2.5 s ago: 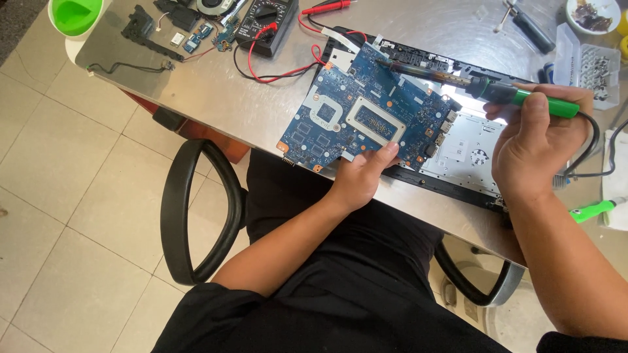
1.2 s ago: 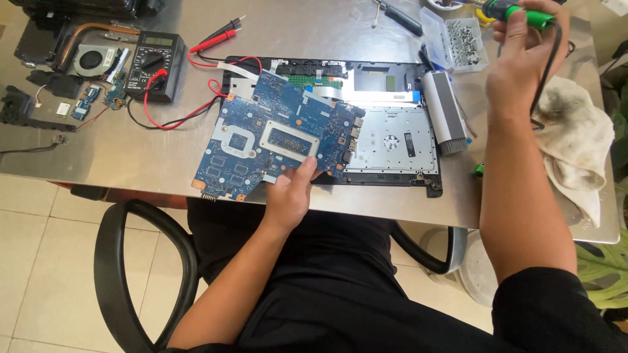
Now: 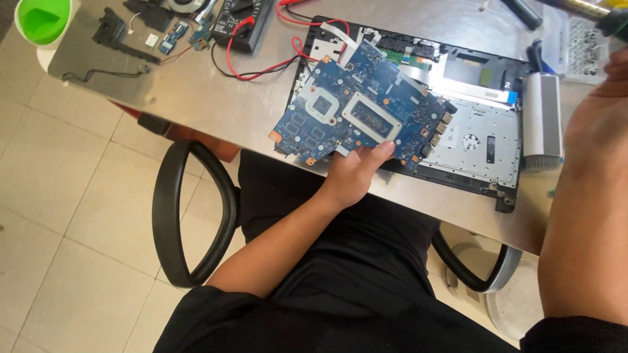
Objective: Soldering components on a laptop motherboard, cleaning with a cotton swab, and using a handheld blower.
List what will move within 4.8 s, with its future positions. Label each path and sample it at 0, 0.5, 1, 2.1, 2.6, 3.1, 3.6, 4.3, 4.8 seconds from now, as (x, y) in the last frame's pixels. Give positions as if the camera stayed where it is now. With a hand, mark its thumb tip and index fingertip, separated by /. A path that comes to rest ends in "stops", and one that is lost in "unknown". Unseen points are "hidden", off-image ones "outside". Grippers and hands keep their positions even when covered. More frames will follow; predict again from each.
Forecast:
green-handled soldering iron: (608, 19) (481, 71) (473, 75) (463, 72) (464, 72) (493, 70) (481, 75) (479, 73) outside
left hand: (388, 145)/(393, 148) (386, 143)/(395, 145) (386, 144)/(394, 144) (383, 139)/(388, 147) (383, 142)/(393, 153) (381, 150)/(385, 169) (380, 151)/(382, 160) (380, 157)/(389, 159) (381, 152)/(382, 161)
right hand: outside/(609, 60) (552, 73)/(543, 73) (537, 73)/(533, 77) (524, 67)/(520, 73) (527, 67)/(520, 73) (558, 74)/(551, 72) (546, 80)/(537, 81) (543, 75)/(532, 78) outside

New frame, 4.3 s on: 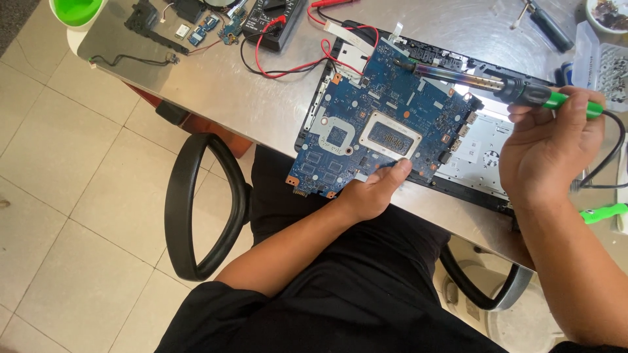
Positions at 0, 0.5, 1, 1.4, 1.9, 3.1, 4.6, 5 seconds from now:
green-handled soldering iron: (510, 90) outside outside outside outside outside (494, 95) (491, 96)
right hand: (578, 97)/(565, 100) outside outside outside outside outside (560, 110)/(552, 108) (559, 112)/(550, 108)

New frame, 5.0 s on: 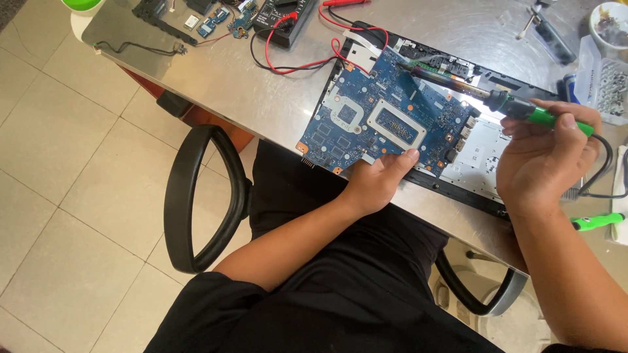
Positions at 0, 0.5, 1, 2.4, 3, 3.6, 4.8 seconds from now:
green-handled soldering iron: (498, 101) (499, 101) (498, 101) outside outside (538, 83) (513, 94)
left hand: (412, 154)/(416, 167) (412, 155)/(409, 174) (411, 155)/(414, 168) (403, 155)/(396, 173) (402, 157)/(395, 174) (411, 155)/(411, 166) (414, 161)/(402, 189)
right hand: (563, 119)/(554, 115) (564, 120)/(558, 116) (564, 120)/(556, 116) outside outside (619, 105)/(609, 100) (590, 105)/(577, 107)

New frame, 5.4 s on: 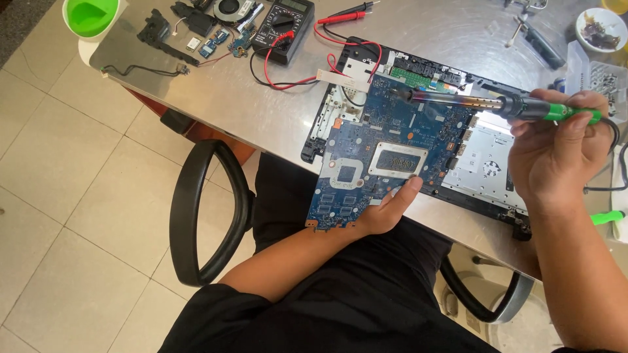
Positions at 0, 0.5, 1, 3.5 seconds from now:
blue laptop motherboard: (389, 152) (389, 154) (390, 157) (395, 128)
green-handled soldering iron: (512, 107) (513, 108) (514, 109) outside
left hand: (409, 203)/(420, 183) (408, 203)/(419, 184) (409, 200)/(419, 183) (404, 160)/(364, 170)
right hand: (580, 115)/(574, 105) (582, 114)/(571, 107) (581, 115)/(569, 106) outside

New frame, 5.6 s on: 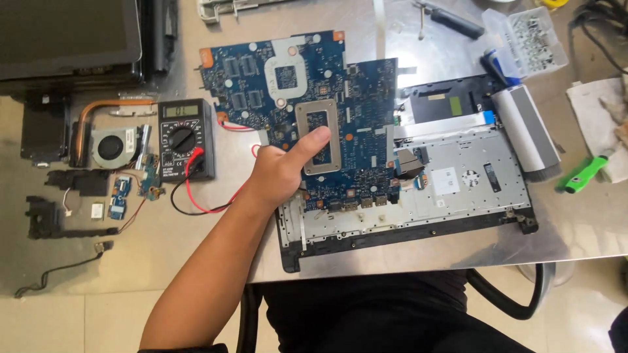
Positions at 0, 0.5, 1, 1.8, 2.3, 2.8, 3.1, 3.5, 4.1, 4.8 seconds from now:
blue laptop motherboard: (312, 118) (322, 132) (326, 132) (319, 131) (315, 131) (316, 129) (320, 132) (326, 139) (326, 149) (329, 152)
cotton swab: (422, 22) (422, 22) (422, 22) (422, 22) (422, 22) (431, 26) (463, 18) (445, 100) (422, 110) (427, 114)
left hand: (317, 146)/(314, 173) (325, 154)/(319, 171) (331, 151)/(287, 177) (320, 139)/(324, 163) (319, 139)/(329, 152) (323, 140)/(335, 143) (327, 142)/(310, 172) (334, 149)/(299, 184) (326, 185)/(332, 180) (329, 189)/(339, 176)

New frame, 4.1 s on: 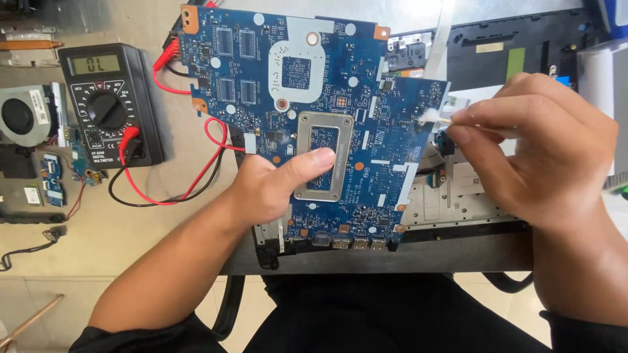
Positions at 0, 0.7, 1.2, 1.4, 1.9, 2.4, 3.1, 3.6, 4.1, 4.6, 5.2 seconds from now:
cotton swab: (459, 124) (449, 112) (455, 108) (462, 103) (453, 112) (460, 112) (458, 120) (468, 110) (461, 109) (464, 121) (469, 103)
left hand: (315, 174)/(322, 167) (319, 182)/(331, 162) (319, 162)/(327, 156) (318, 168)/(326, 157) (326, 156)/(333, 154) (321, 164)/(320, 176) (323, 166)/(300, 175) (322, 164)/(304, 179) (322, 175)/(331, 165) (326, 164)/(271, 184) (315, 176)/(324, 166)
right hand: (451, 116)/(467, 117) (463, 123)/(464, 124) (459, 115)/(474, 110) (457, 109)/(474, 111) (454, 126)/(456, 128) (459, 123)/(461, 128) (462, 128)/(472, 131) (470, 124)/(477, 123) (457, 117)/(473, 126) (452, 131)/(471, 136) (460, 112)/(470, 116)

